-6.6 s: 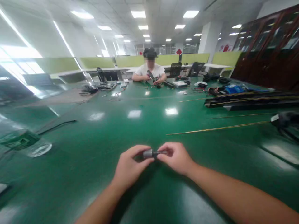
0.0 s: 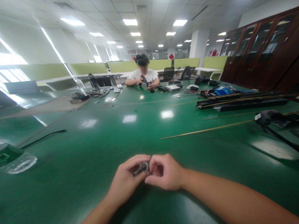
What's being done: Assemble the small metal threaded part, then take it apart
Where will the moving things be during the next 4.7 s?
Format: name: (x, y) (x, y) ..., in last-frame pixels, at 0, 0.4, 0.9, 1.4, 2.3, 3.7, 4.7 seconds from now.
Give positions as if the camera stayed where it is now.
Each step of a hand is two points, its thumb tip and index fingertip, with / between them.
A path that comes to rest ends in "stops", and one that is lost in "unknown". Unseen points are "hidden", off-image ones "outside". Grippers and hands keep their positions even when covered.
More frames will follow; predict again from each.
small metal cylinder with threaded shaft: (143, 167) (144, 167) (141, 161) (145, 164) (145, 163) (143, 163) (139, 160)
left hand: (149, 171)/(150, 162) (149, 171)/(148, 160) (147, 167)/(143, 160) (147, 168)/(147, 161) (148, 168)/(147, 159) (145, 168)/(144, 160) (141, 164)/(140, 156)
right hand: (146, 185)/(152, 174) (146, 182)/(152, 173) (146, 179)/(150, 168) (152, 172)/(150, 158) (153, 166)/(151, 163) (151, 166)/(152, 164) (152, 162)/(155, 161)

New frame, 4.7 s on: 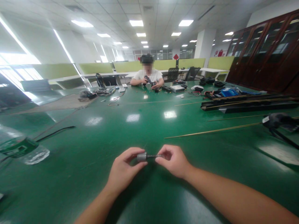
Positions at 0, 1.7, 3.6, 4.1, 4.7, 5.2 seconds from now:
right hand: (157, 159)/(159, 159) (150, 176)/(153, 171) (149, 184)/(150, 179) (149, 184)/(149, 179) (153, 163)/(159, 162) (153, 158)/(159, 172)

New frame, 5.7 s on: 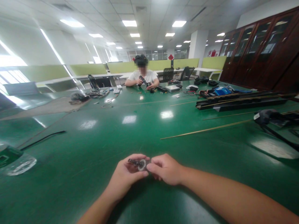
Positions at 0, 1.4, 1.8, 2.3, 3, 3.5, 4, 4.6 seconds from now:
left hand: (148, 173)/(145, 158) (146, 166)/(146, 155) (146, 167)/(145, 162) (148, 169)/(148, 162) (148, 170)/(148, 165) (148, 170)/(148, 164) (148, 171)/(148, 164) (146, 170)/(146, 163)
right hand: (147, 167)/(154, 177) (152, 168)/(151, 158) (154, 168)/(150, 159) (153, 167)/(149, 164) (153, 170)/(151, 167) (153, 170)/(153, 167) stops

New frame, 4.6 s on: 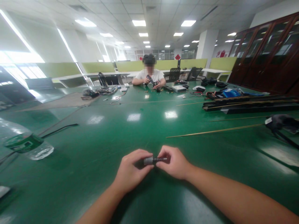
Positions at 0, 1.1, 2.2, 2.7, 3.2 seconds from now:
small metal cylinder with threaded shaft: (150, 161) (146, 157) (101, 163) hidden hidden
left hand: (152, 164)/(153, 158) (149, 161)/(149, 153) (115, 162)/(112, 153) unknown
right hand: (159, 164)/(160, 161) (159, 161)/(162, 159) (157, 154)/(160, 158) (154, 161)/(157, 162) (154, 168)/(158, 166)

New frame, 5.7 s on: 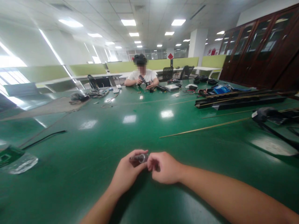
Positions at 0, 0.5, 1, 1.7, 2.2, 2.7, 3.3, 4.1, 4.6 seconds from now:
small metal cylinder with threaded shaft: (141, 159) (142, 160) (142, 160) (143, 158) (144, 158) (144, 157) (144, 158) (146, 154) (136, 161)
left hand: (149, 161)/(148, 152) (149, 163)/(148, 154) (148, 163)/(148, 154) (150, 165)/(149, 157) (151, 164)/(150, 156) (151, 164)/(151, 154) (151, 164)/(152, 155) (150, 161)/(151, 154) (140, 167)/(140, 160)
right hand: (154, 174)/(150, 170) (151, 175)/(150, 170) (151, 177)/(150, 170) (150, 175)/(152, 166) (150, 176)/(150, 167) (150, 176)/(150, 168) (150, 175)/(151, 168) (145, 169)/(153, 163) (140, 179)/(145, 172)

